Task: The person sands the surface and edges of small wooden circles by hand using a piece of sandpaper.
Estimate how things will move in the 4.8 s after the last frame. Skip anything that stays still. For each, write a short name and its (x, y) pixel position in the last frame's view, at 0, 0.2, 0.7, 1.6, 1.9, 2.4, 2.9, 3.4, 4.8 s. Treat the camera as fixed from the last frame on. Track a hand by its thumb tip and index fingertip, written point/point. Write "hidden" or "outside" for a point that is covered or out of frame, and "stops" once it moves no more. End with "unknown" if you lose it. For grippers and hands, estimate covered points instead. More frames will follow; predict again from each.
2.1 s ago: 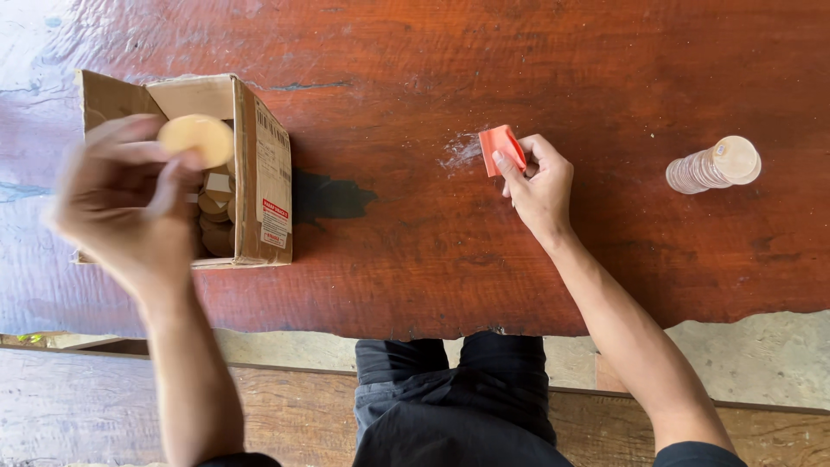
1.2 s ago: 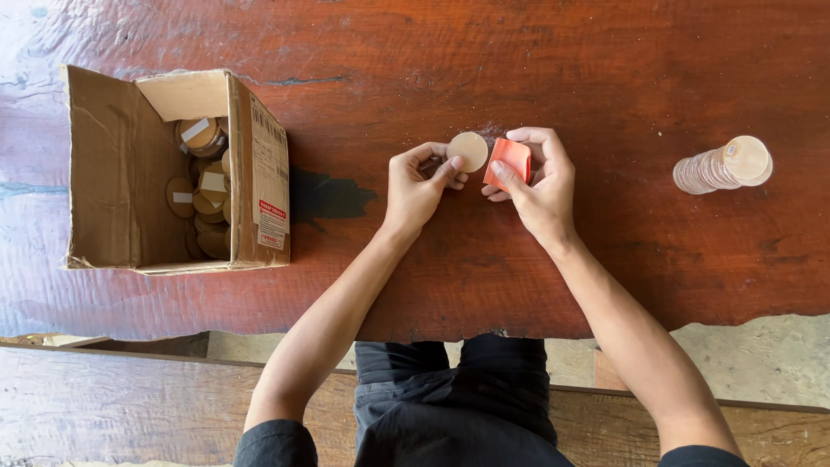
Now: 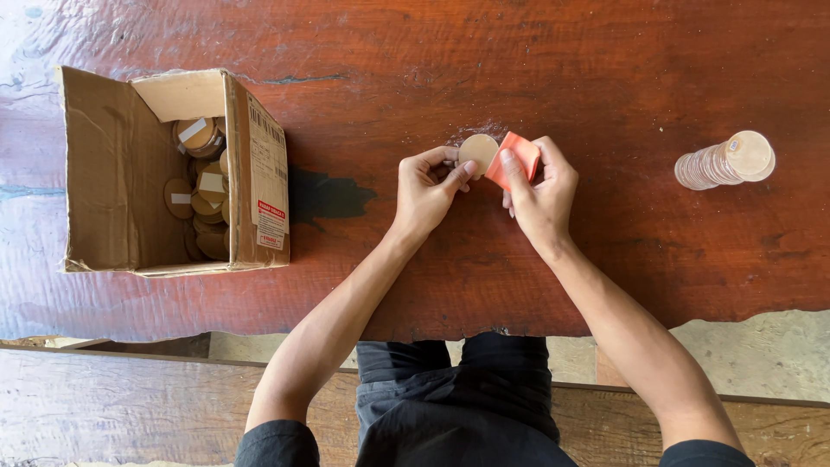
folded orange sandpaper: (514, 160) (492, 174) (492, 175) (494, 173) (492, 175) (488, 180) (495, 172) (525, 155) (509, 161)
right hand: (506, 151)/(511, 165) (481, 166)/(491, 181) (484, 169)/(493, 181) (485, 169)/(494, 184) (482, 171)/(495, 189) (479, 174)/(489, 190) (486, 167)/(498, 185) (518, 147)/(523, 162) (502, 156)/(514, 173)

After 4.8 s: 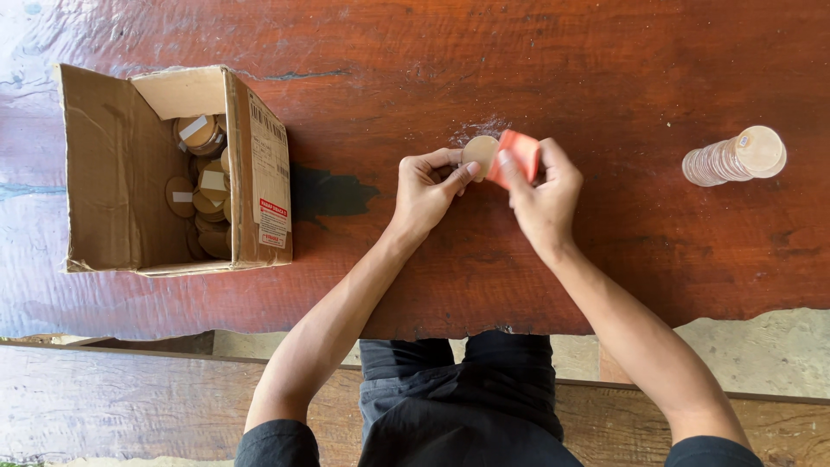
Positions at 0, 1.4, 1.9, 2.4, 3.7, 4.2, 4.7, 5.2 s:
folded orange sandpaper: (514, 158) (497, 169) (505, 163) (518, 155) (516, 155) (520, 150) (516, 154) (506, 155)
right hand: (507, 153)/(518, 171) (488, 163)/(506, 166) (497, 157)/(516, 161) (509, 150)/(523, 158) (507, 150)/(524, 152) (512, 144)/(531, 149) (508, 148)/(524, 152) (498, 149)/(515, 148)

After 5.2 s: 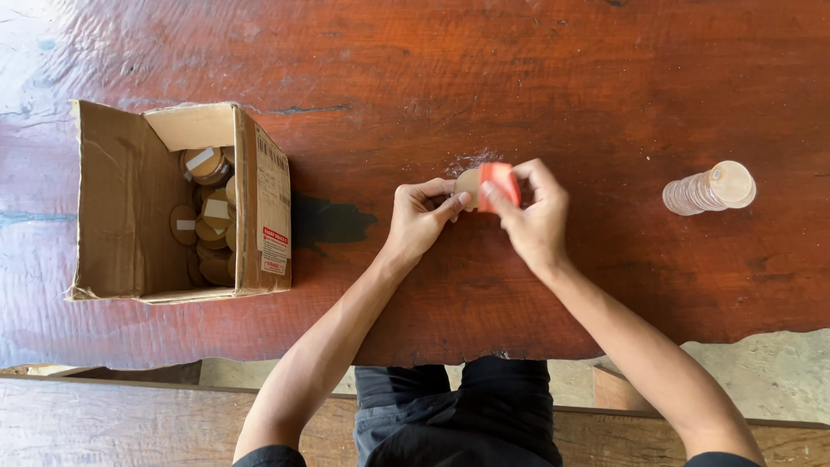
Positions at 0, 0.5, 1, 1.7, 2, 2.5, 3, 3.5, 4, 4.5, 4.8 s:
folded orange sandpaper: (498, 187) (489, 193) (493, 188) (491, 187) (509, 175) (500, 177) (487, 184) (479, 187) (487, 179) (500, 171) (477, 187)
right hand: (490, 181)/(507, 180) (479, 190)/(495, 189) (486, 183)/(503, 181) (480, 183)/(498, 182) (498, 167)/(515, 168) (491, 172)/(505, 174) (476, 178)/(488, 183) (470, 184)/(482, 184) (480, 179)/(491, 178) (492, 168)/(503, 165) (468, 184)/(478, 179)

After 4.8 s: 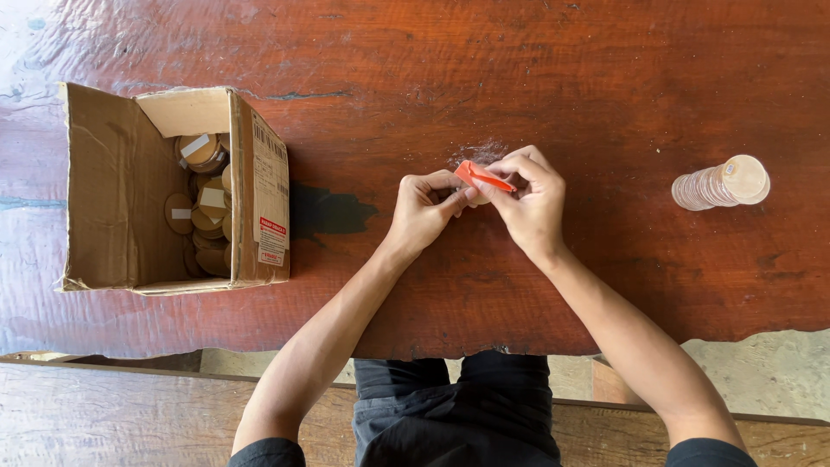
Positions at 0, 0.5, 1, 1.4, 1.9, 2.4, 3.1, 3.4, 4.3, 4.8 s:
folded orange sandpaper: (482, 178) (484, 174) (495, 166) (489, 174) (499, 167) (497, 171) (488, 181) (476, 199) (485, 187) (493, 176)
small wooden disc: (480, 193) (483, 195) (487, 193) (487, 196) (488, 197) (487, 199) (488, 202) (488, 212) (487, 204) (485, 199)
left hand: (476, 191)/(477, 189) (478, 196)/(477, 192) (482, 199)/(481, 193) (483, 203)/(482, 198) (486, 203)/(482, 196) (485, 204)/(481, 197) (487, 203)/(483, 197) (481, 211)/(480, 200) (485, 204)/(480, 201) (485, 204)/(481, 198)
right hand: (473, 174)/(484, 170) (479, 175)/(490, 169) (488, 166)/(499, 161) (481, 171)/(489, 170) (488, 164)/(501, 164) (487, 167)/(499, 169) (486, 169)/(488, 178) (473, 187)/(476, 192) (482, 174)/(487, 183) (483, 172)/(492, 175)

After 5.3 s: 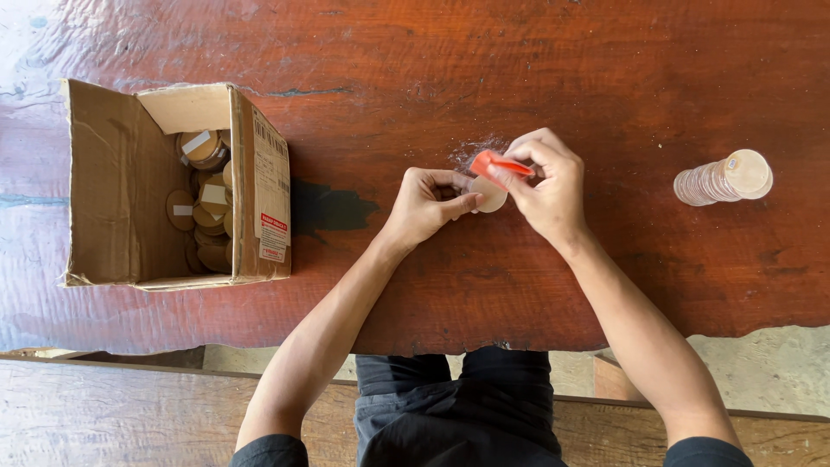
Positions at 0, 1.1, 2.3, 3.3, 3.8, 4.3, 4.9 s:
folded orange sandpaper: (498, 165) (507, 145) (499, 145) (514, 157) stops
small wooden disc: (488, 193) (644, 167) (756, 181) stops
left hand: (485, 198)/(481, 194) (621, 171)/(632, 158) (622, 173)/(617, 166) (188, 233)/(206, 210) (202, 234)/(219, 198) (176, 240)/(184, 239) (176, 205)/(175, 193)
right hand: (488, 163)/(502, 164) (510, 150)/(519, 151) (513, 157)/(515, 155) (511, 153)/(521, 166) (513, 154)/(522, 166) (513, 154)/(524, 169) (511, 154)/(521, 162)

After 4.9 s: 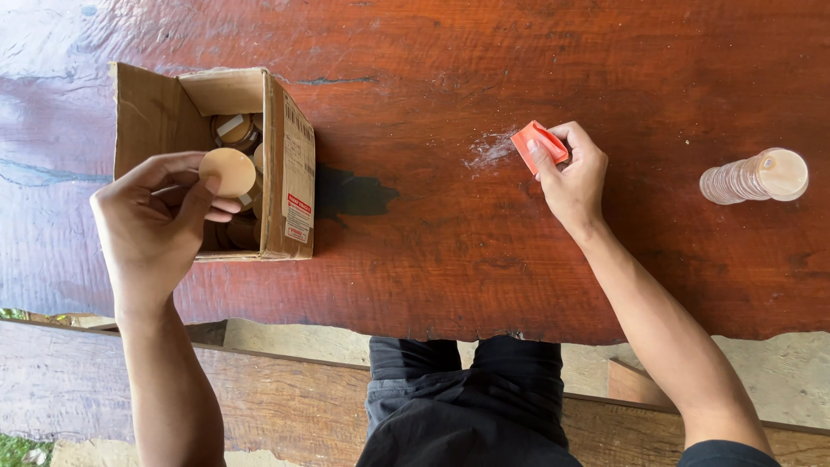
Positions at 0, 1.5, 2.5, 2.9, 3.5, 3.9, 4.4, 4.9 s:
folded orange sandpaper: (538, 147) (557, 142) (536, 168) (531, 174) (531, 173) (531, 174) (531, 175) (524, 179)
small wooden disc: (227, 174) (428, 165) (487, 164) (493, 168) stops
left hand: (212, 175)/(212, 163) (427, 176)/(436, 172) (486, 174)/(484, 185) (487, 178)/(485, 192) stops
right hand: (533, 142)/(542, 149) (550, 133)/(564, 129) (519, 164)/(536, 138) (517, 166)/(532, 147) (522, 162)/(540, 150) (521, 163)/(539, 148) (519, 165)/(539, 147) (509, 173)/(530, 154)

